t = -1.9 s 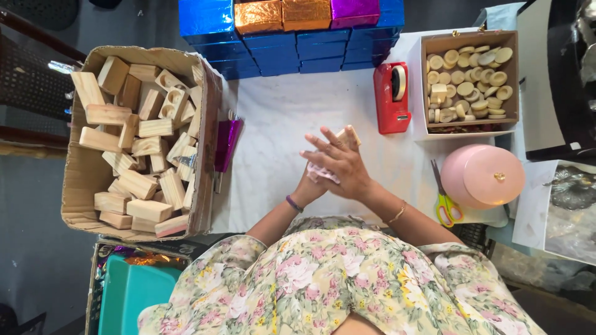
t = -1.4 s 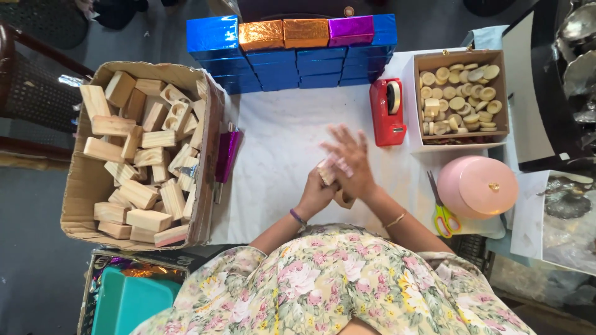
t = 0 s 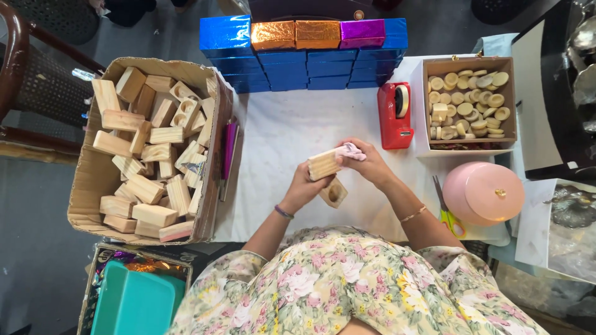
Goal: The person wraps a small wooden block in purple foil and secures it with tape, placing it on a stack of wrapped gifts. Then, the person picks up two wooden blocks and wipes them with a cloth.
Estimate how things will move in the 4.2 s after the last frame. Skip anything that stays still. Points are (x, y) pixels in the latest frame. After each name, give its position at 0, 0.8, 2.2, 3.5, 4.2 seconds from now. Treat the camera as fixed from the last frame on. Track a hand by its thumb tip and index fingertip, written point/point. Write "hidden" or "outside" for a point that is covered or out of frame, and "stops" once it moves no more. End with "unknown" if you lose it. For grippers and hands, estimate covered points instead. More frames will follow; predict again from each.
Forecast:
two-piece swivel wooden block: (325, 167) (289, 141) (293, 136) (283, 133) (296, 143)
small pale pink cloth: (350, 152) (350, 165) (322, 149) (315, 169) (318, 169)
left hand: (332, 176)/(334, 164) (283, 142)/(304, 128) (296, 136)/(322, 131) (284, 137)/(307, 134) (306, 148)/(328, 146)
right hand: (338, 158)/(337, 146) (337, 163)/(341, 154) (324, 158)/(322, 146) (321, 179)/(316, 173) (317, 175)/(311, 165)

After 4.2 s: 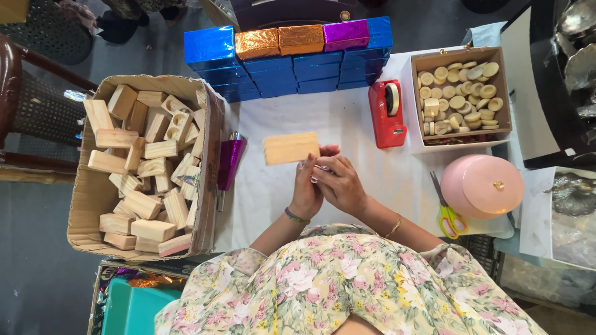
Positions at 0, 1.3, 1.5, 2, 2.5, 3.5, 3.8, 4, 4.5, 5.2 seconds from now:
two-piece swivel wooden block: (293, 148) (287, 167) (291, 165) (288, 166) (288, 162) (296, 165) (292, 167) (292, 167) (293, 164) (296, 161)
small pale pink cloth: (318, 172) (315, 153) (337, 143) (327, 155) (316, 168) (330, 162) (322, 164) (331, 149) (327, 156) (325, 171)
left hand: (304, 152)/(326, 149) (296, 156)/(308, 139) (293, 156)/(304, 138) (294, 157)/(303, 139) (294, 154)/(308, 141) (298, 159)/(315, 143) (294, 161)/(313, 145) (292, 161)/(312, 145) (290, 160)/(312, 141) (285, 157)/(314, 153)
right hand: (317, 178)/(310, 169) (322, 161)/(318, 146) (334, 152)/(335, 138) (329, 162)/(329, 148) (321, 176)/(317, 163) (326, 168)/(326, 154) (321, 169)/(319, 154) (327, 158)/(325, 145) (332, 164)/(329, 151) (330, 178)/(323, 172)

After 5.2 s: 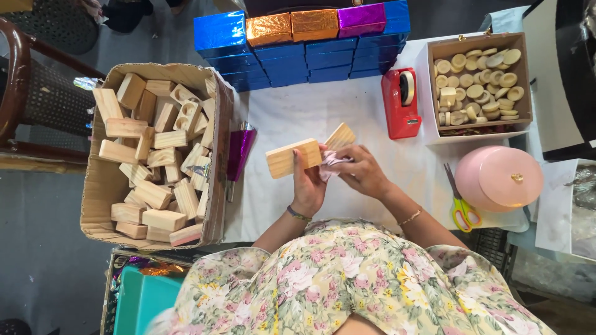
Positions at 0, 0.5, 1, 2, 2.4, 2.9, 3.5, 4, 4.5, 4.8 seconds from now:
two-piece swivel wooden block: (303, 154) (304, 157) (310, 159) (314, 158) (319, 149) (334, 152) (337, 149) (342, 141) (345, 144) (346, 157)
small pale pink cloth: (332, 165) (351, 141) (358, 137) (344, 149) (351, 147) (352, 152) (350, 166) (347, 160) (344, 164) (361, 138)
left hand: (292, 150)/(321, 146) (293, 153)/(323, 140) (328, 157)/(330, 141) (330, 155)/(325, 133) (338, 159)/(340, 151) (342, 175)/(345, 155) (329, 155)/(347, 155) (337, 157)/(336, 142) (339, 159)/(321, 135) (354, 183)/(340, 140)
right hand: (337, 172)/(329, 166) (345, 157)/(341, 146) (351, 150)/(349, 134) (344, 157)/(340, 143) (359, 152)/(354, 142) (355, 162)/(349, 150) (354, 171)/(345, 157) (346, 170)/(341, 159) (345, 172)/(342, 161) (358, 154)/(351, 141)

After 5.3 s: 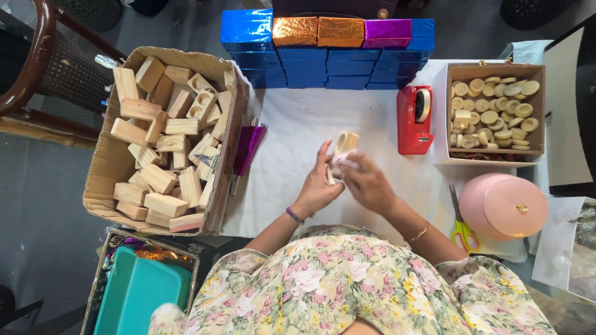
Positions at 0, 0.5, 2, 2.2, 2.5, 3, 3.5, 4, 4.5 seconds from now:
two-piece swivel wooden block: (344, 149) (345, 146) (326, 148) (327, 156) (327, 147) (325, 152) (334, 163) stops
small pale pink cloth: (343, 164) (342, 164) (324, 167) (343, 137) (324, 163) (330, 152) (345, 146) (347, 142) (343, 153)
left hand: (342, 185)/(330, 139) (343, 182)/(331, 133) (327, 181)/(313, 135) (328, 184)/(316, 137) (329, 182)/(313, 137) (332, 180)/(313, 138) (337, 185)/(333, 148) (338, 183)/(327, 145) (340, 183)/(335, 149)
right hand: (346, 174)/(340, 163) (348, 172)/(339, 160) (332, 177)/(322, 165) (342, 155)/(334, 142) (332, 169)/(323, 160) (335, 158)/(327, 149) (344, 158)/(338, 148) (343, 155)/(338, 145) (346, 163)/(339, 150)

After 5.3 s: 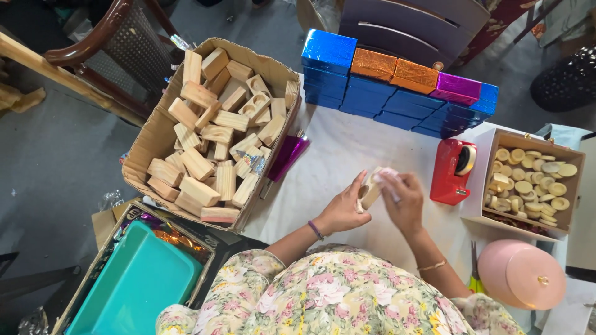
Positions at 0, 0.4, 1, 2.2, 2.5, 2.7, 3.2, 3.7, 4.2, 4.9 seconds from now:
two-piece swivel wooden block: (371, 191) (377, 183) (370, 192) (378, 192) (382, 176) (372, 193) (387, 178) (381, 188) (374, 200) (381, 190)
small pale pink cloth: (386, 177) (372, 189) (385, 174) (394, 171) (370, 185) (382, 179) (371, 188) (375, 189) (387, 185) (371, 190)
right hand: (381, 189)/(380, 175) (372, 198)/(369, 185) (380, 188)/(377, 172) (390, 182)/(381, 172) (377, 198)/(367, 182) (382, 192)/(375, 178) (378, 200)/(370, 183) (377, 200)/(372, 184) (382, 194)/(377, 182) (376, 201)/(369, 188)

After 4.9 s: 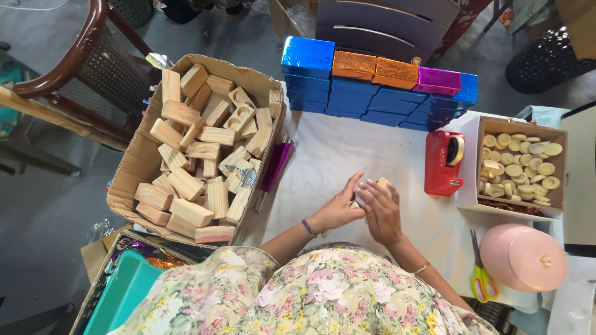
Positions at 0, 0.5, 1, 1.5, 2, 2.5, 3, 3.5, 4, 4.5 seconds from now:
two-piece swivel wooden block: (374, 189) (363, 205) (366, 198) (368, 195) (368, 196) (367, 196) (366, 195) (363, 190) (374, 181) (364, 196)
small pale pink cloth: (364, 190) (372, 193) (378, 182) (377, 175) (378, 176) (378, 179) (371, 178) (366, 184) (362, 190) (371, 179)
right hand: (371, 200)/(362, 188) (373, 199)/(369, 188) (376, 188)/(370, 175) (379, 183)/(374, 167) (378, 183)/(373, 169) (378, 186)/(373, 170) (375, 188)/(368, 173) (371, 194)/(364, 175) (369, 196)/(361, 180) (375, 190)/(366, 173)

